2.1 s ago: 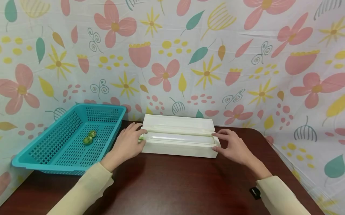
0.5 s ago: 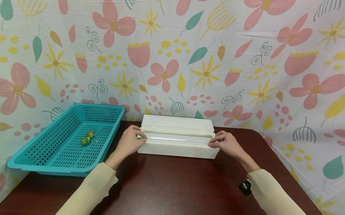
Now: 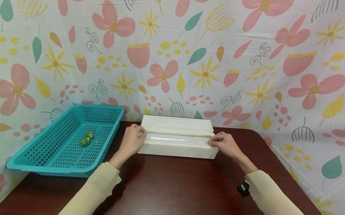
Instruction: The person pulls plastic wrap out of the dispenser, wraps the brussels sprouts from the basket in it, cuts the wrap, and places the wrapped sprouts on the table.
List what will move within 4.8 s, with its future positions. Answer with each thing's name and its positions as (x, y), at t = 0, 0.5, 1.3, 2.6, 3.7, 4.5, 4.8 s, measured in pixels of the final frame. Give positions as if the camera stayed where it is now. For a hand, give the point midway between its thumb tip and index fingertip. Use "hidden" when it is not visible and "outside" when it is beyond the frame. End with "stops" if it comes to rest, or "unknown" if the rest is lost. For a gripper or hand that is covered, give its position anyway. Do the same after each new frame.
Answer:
clear plastic wrap: (176, 140) (176, 139) (175, 137) (176, 137) (177, 136) (177, 133) (178, 131)
left hand: (152, 134) (152, 128) (153, 125) (154, 126) (152, 127) (151, 124) (150, 121)
right hand: (214, 142) (210, 142) (203, 140) (212, 140) (213, 138) (216, 130) (217, 127)

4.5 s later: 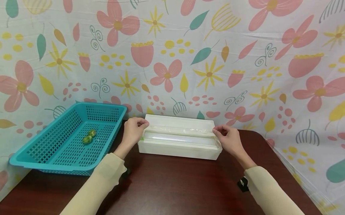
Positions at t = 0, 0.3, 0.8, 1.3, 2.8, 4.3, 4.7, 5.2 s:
clear plastic wrap: (180, 133) (181, 131) (181, 130) (182, 127) (184, 122) (183, 141) (185, 158) (182, 171)
left hand: (154, 123) (153, 121) (152, 118) (151, 116) (147, 107) (142, 135) (139, 161) (139, 187)
right hand: (219, 130) (220, 128) (223, 126) (226, 122) (237, 115) (250, 155) (248, 175) (240, 197)

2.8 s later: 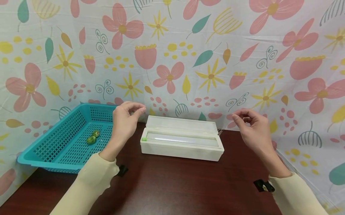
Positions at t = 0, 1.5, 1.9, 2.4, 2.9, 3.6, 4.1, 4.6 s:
clear plastic wrap: (186, 122) (185, 141) (187, 158) (184, 171) (182, 174) stops
left hand: (150, 108) (145, 135) (142, 161) (142, 186) (142, 195) (143, 198) stops
right hand: (239, 116) (252, 155) (250, 176) (242, 197) (233, 206) (230, 207) stops

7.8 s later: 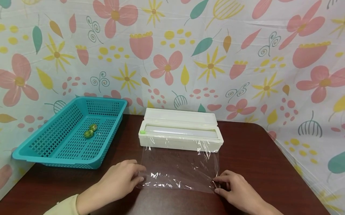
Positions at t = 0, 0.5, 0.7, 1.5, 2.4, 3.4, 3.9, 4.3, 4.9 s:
green brussels sprout: (94, 127) (94, 127) (94, 127) (94, 127) (94, 127) (94, 127) (94, 125) (95, 120) (100, 118)
left hand: (149, 175) (139, 152) (127, 135) (96, 112) (98, 124) (98, 126) (99, 125) (101, 119) (106, 118)

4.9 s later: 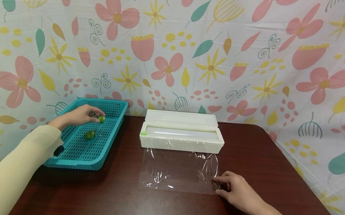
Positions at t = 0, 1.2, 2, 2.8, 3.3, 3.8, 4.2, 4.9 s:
green brussels sprout: (101, 119) (121, 118) (163, 156) (178, 177) (179, 180) (178, 180) (177, 179) (180, 183)
left hand: (108, 119) (127, 119) (170, 157) (185, 179) (187, 181) (185, 181) (185, 181) (188, 183)

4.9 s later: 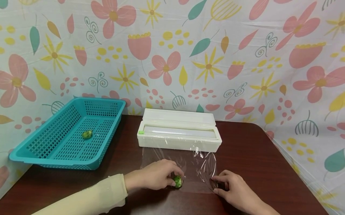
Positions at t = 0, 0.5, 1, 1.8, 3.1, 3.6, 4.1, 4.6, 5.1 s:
green brussels sprout: (177, 182) (177, 182) (177, 182) (177, 182) (177, 174) stops
left hand: (185, 182) (171, 184) (146, 191) (144, 187) (146, 173) (152, 168) (149, 167) (145, 167) (174, 176)
right hand: (217, 184) (218, 186) (221, 194) (224, 189) (222, 178) (220, 176) (213, 180) (213, 175) (212, 172)

